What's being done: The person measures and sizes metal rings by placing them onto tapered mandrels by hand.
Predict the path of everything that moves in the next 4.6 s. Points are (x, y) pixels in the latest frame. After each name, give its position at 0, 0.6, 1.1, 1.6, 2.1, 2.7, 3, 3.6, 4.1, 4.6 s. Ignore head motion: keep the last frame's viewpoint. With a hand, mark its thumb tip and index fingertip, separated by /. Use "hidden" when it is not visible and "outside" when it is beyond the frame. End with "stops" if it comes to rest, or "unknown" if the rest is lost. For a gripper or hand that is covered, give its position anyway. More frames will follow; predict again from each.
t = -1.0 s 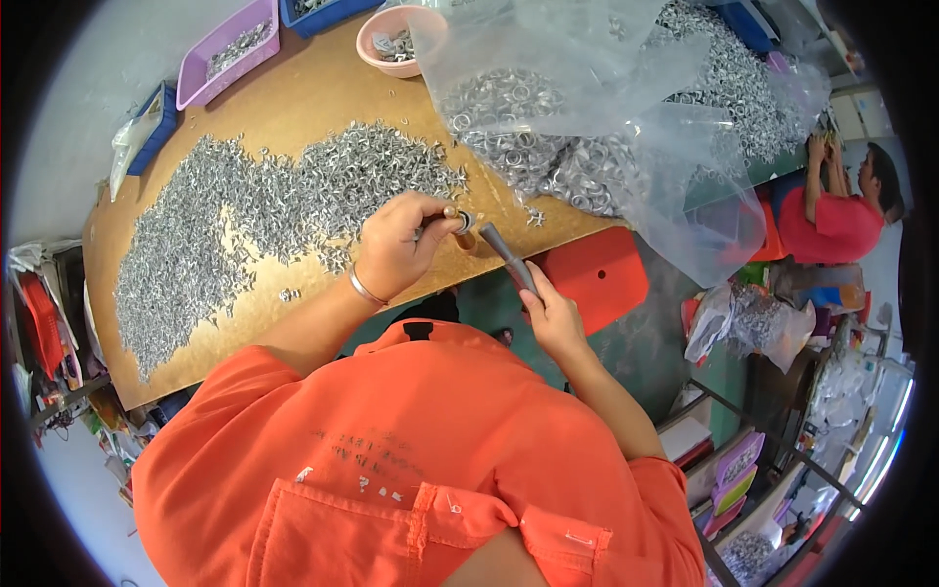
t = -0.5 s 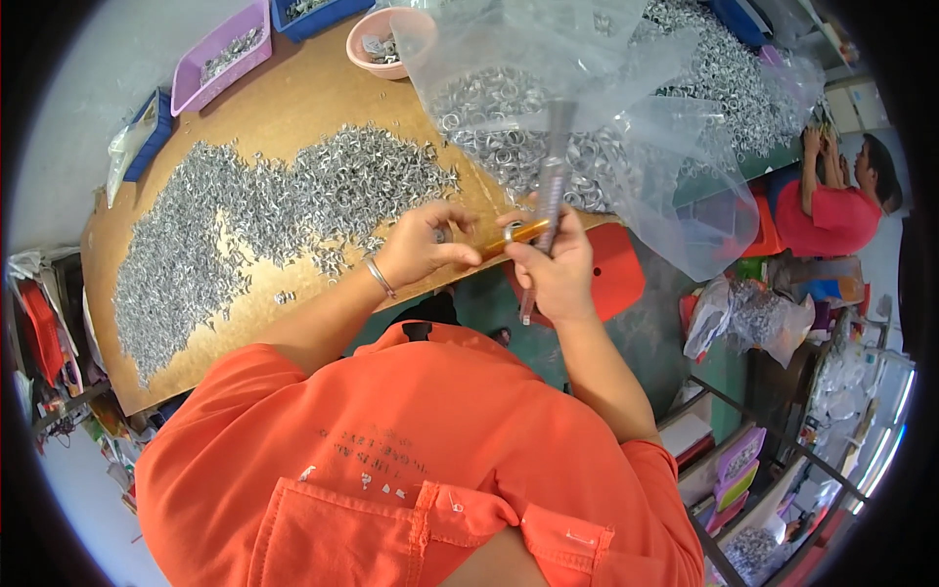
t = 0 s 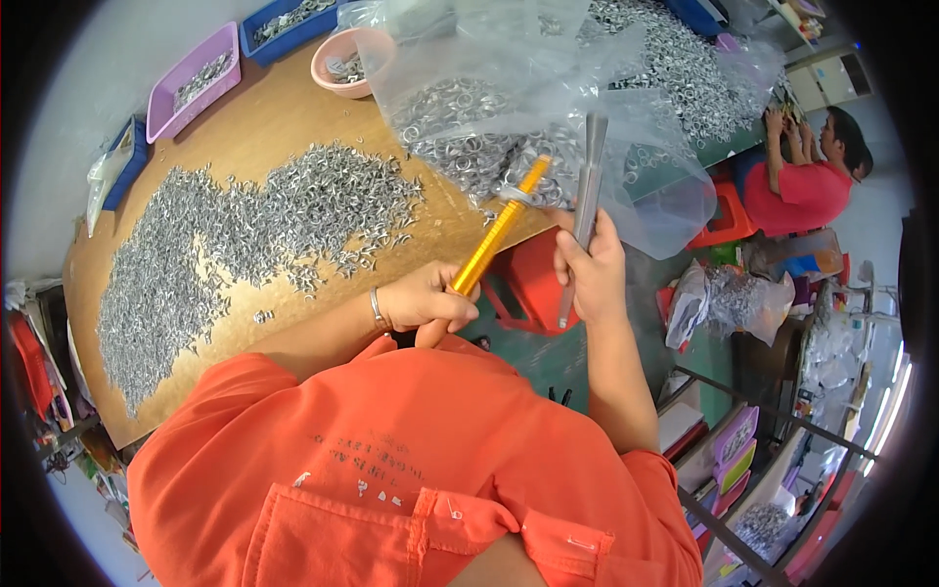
gold tapered mandrel with wooden handle: (487, 247) (499, 271) (478, 264) (423, 244) (430, 246) (466, 295) (419, 324) (466, 345) (531, 393) (547, 399)
gray steel tapered mandrel: (584, 213) (613, 272) (540, 297) (600, 290) (605, 364) (564, 354) (541, 321) (517, 341) (562, 375) (558, 379)
silver metal ring: (518, 195) (529, 238) (496, 222) (429, 191) (450, 183) (489, 236) (419, 270) (497, 332) (472, 352) (503, 367)
left hand: (474, 312)/(461, 314) (487, 329)/(481, 313) (482, 319)/(480, 310) (440, 296)/(436, 288) (440, 284)/(439, 280) (472, 324)/(468, 323) (439, 356)/(434, 356) (458, 377)/(437, 362) (478, 359)/(481, 359) (510, 374)/(511, 373)
right hand: (566, 236)/(575, 204) (609, 302)/(624, 264) (566, 319)/(576, 278) (595, 303)/(599, 277) (600, 374)/(603, 357) (565, 372)/(568, 352) (539, 343)/(533, 327) (512, 331)/(498, 314) (555, 370)/(547, 360) (551, 377)/(543, 369)

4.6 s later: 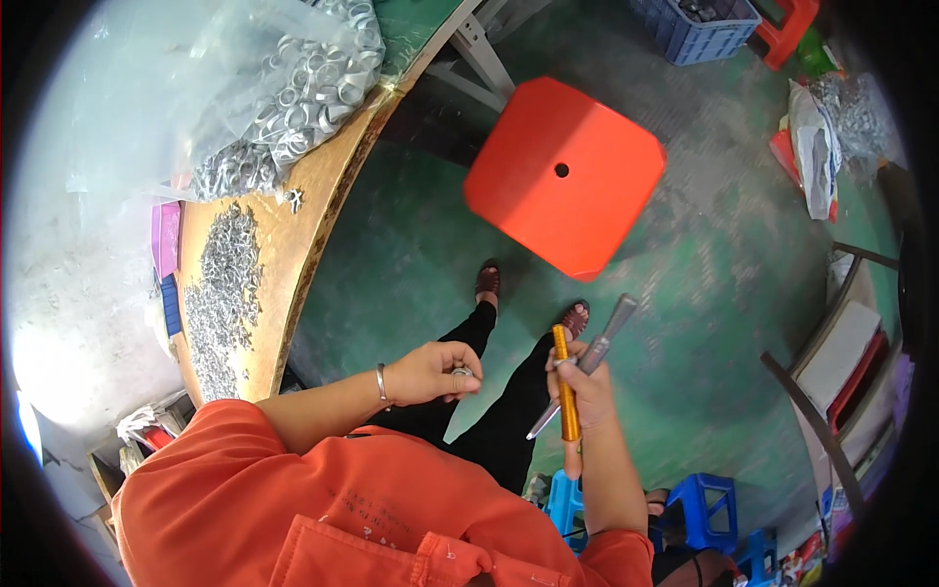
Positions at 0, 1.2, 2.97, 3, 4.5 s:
gold tapered mandrel with wooden handle: (568, 404) (406, 449) (259, 304) (259, 304) (230, 267)
gray steel tapered mandrel: (587, 362) (412, 379) (259, 266) (276, 276) (312, 217)
silver metal ring: (461, 373) (368, 380) hidden hidden (317, 243)
left hand: (476, 380)/(481, 377) (356, 354)/(365, 348) (252, 276)/(266, 294) (252, 276)/(266, 295) (232, 286)/(248, 288)
right hand: (565, 365)/(561, 350) (353, 402)/(394, 353) (275, 288)/(250, 250) (291, 287)/(267, 250) (312, 239)/(324, 222)

